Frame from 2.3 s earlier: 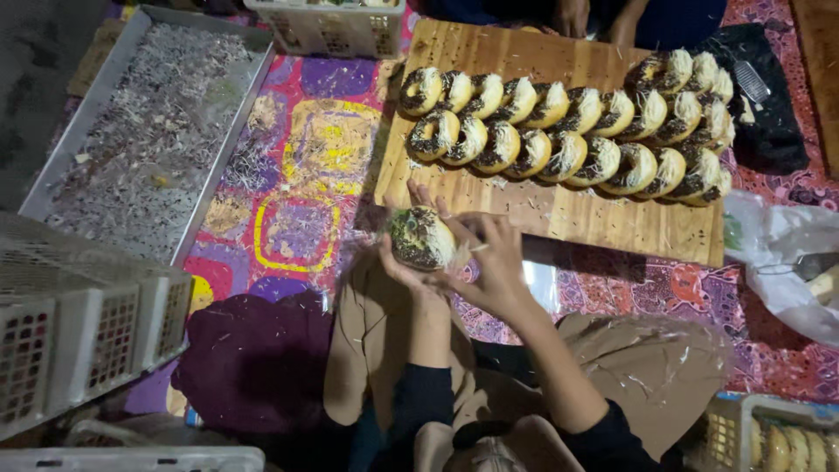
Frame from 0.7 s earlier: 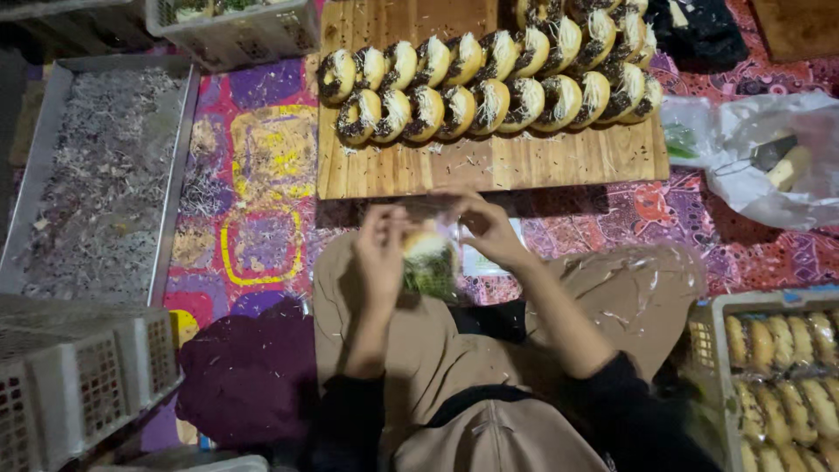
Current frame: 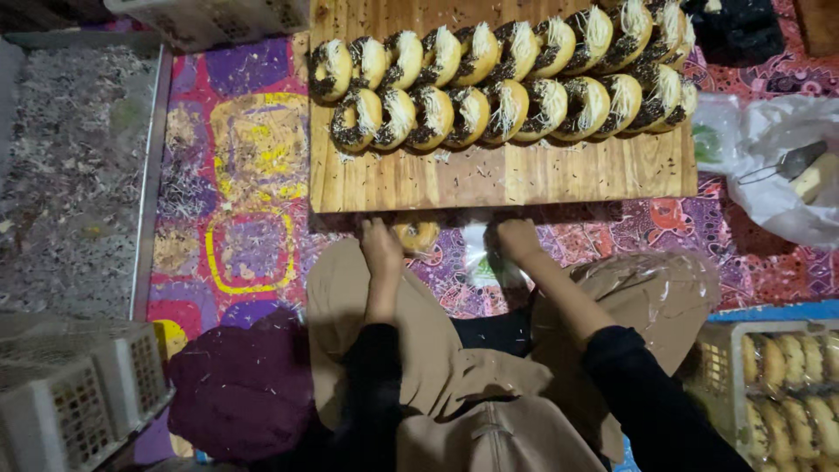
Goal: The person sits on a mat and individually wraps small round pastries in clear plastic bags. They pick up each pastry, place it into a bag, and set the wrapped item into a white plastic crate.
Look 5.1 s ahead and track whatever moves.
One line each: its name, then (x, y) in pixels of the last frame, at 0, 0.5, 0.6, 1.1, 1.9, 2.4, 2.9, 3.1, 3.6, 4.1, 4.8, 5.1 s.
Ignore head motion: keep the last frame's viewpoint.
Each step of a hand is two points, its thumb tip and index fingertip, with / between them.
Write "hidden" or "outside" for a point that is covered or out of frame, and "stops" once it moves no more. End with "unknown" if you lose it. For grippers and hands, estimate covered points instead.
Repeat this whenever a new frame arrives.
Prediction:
chocolate and cheese topped donut: (357, 119) (357, 119) (357, 119) (357, 117) (413, 235) (406, 246) (546, 355) (549, 291) (465, 355) (397, 297) (425, 225) (413, 222)
clear plastic bag with green print: (488, 258) (551, 232) (499, 233) (273, 238) (389, 243) (390, 252) (559, 379) (558, 309) (467, 377) (397, 300) (425, 228) (412, 227)
clear plastic bag with green print: hidden hidden hidden hidden hidden hidden hidden hidden hidden hidden (492, 254) (529, 261)
left hand: (392, 225)/(382, 214) (557, 295)/(567, 268) (508, 276)/(466, 232) (243, 242)/(267, 221) (376, 235)/(375, 166) (405, 236)/(411, 216) (514, 294)/(498, 286) (528, 326)/(521, 323) (436, 287)/(435, 291) (370, 305)/(367, 319) (434, 229)/(410, 216) (542, 279)/(549, 276)
right hand: (502, 232)/(505, 233) (504, 277)/(503, 238) (491, 269)/(522, 198) (363, 145)/(357, 78) (410, 279)/(473, 197) (448, 253)/(443, 195) (563, 295)/(543, 238) (550, 317)/(535, 301) (620, 274)/(619, 242) (434, 292)/(437, 305) (499, 249)/(496, 249) (527, 294)/(515, 281)

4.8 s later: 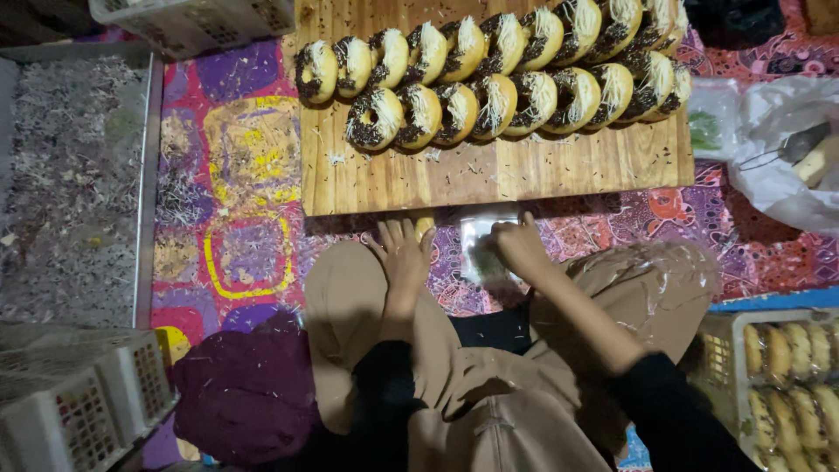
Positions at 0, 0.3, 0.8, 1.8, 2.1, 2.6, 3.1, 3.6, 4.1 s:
chocolate and cheese topped donut: (375, 118) (375, 118) (375, 118) (360, 120) (367, 175) (384, 244) (468, 259) (487, 286) (410, 338)
clear plastic bag with green print: (488, 252) (524, 257) (537, 292) (279, 258) (296, 234) (373, 239) (469, 256) (486, 279) (411, 347)
left hand: (429, 230)/(405, 218) (537, 275)/(544, 272) (525, 306)/(531, 282) (243, 265)/(269, 238) (270, 239)/(287, 207) (352, 245)/(353, 201) (433, 259)/(396, 236) (487, 334)/(480, 328) (369, 276)/(369, 274)
right hand: (495, 247)/(492, 247) (524, 290)/(511, 278) (556, 315)/(532, 298) (375, 146)/(370, 78) (381, 187)/(397, 110) (412, 283)/(428, 195) (467, 277)/(470, 215) (512, 324)/(500, 308) (535, 270)/(499, 221)

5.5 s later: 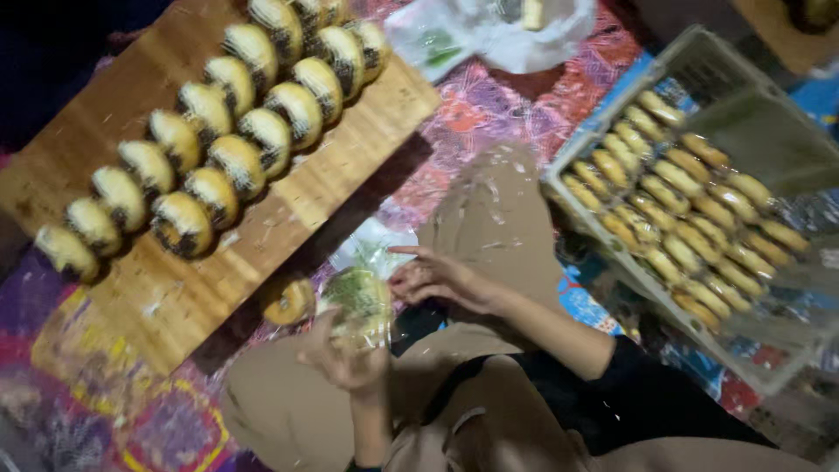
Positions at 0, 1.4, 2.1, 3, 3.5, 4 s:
chocolate and cheese topped donut: (288, 302) (519, 299) hidden hidden hidden hidden
chocolate and cheese topped donut: (357, 308) (577, 168) stops
chocolate and cheese topped donut: (182, 224) (182, 224) (182, 224) (182, 224) (182, 224) (215, 302)
clear plastic bag with green print: (288, 304) (519, 301) hidden hidden hidden hidden
clear plastic bag with green print: (357, 304) (582, 171) stops
clear plastic bag with green print: hidden hidden hidden (361, 276) (193, 346) (173, 377)
left hand: (373, 311)/(359, 314) (504, 303)/(497, 252) (262, 420)/(273, 397) (344, 269)/(350, 255) (239, 342)/(175, 352) (141, 414)/(152, 368)
right hand: (423, 266)/(391, 249) (515, 328)/(506, 260) (582, 135)/(580, 114) (381, 284)/(368, 279) (257, 374)/(208, 350) (201, 335)/(125, 284)

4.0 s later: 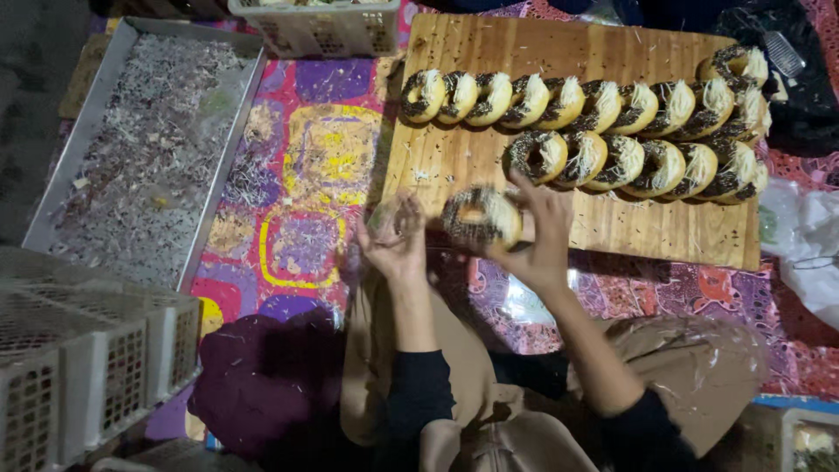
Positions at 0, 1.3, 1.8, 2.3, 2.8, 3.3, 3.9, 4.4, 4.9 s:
chocolate and cheese topped donut: (481, 219) (480, 237) (587, 374) (562, 372) (448, 310) (472, 253) (490, 244) (490, 244) hidden
chocolate and cheese topped donut: (535, 156) (535, 156) (535, 156) (535, 156) (535, 156) (535, 156) (535, 156) (524, 178) (479, 250)
clear plastic bag with green print: (389, 223) (489, 242) (627, 409) (610, 415) (454, 315) (474, 255) (490, 246) (490, 246) hidden
clear plastic bag with green print: hidden hidden hidden hidden hidden (519, 285) (517, 274) (409, 217) (484, 251)
left hand: (359, 222)/(386, 203) (493, 259)/(508, 236) (571, 335)/(564, 322) (546, 360)/(542, 358) (433, 313)/(422, 322) (455, 251)/(447, 245) (489, 264)/(500, 243) (379, 211)/(402, 200) (470, 244)/(468, 208)
right hand: (492, 240)/(513, 169) (549, 297)/(587, 243) (637, 331)/(647, 276) (652, 290)/(659, 265) (472, 303)/(470, 315) (538, 268)/(541, 266) (510, 319)/(519, 267) (516, 204)/(550, 131) (507, 312)/(549, 222)

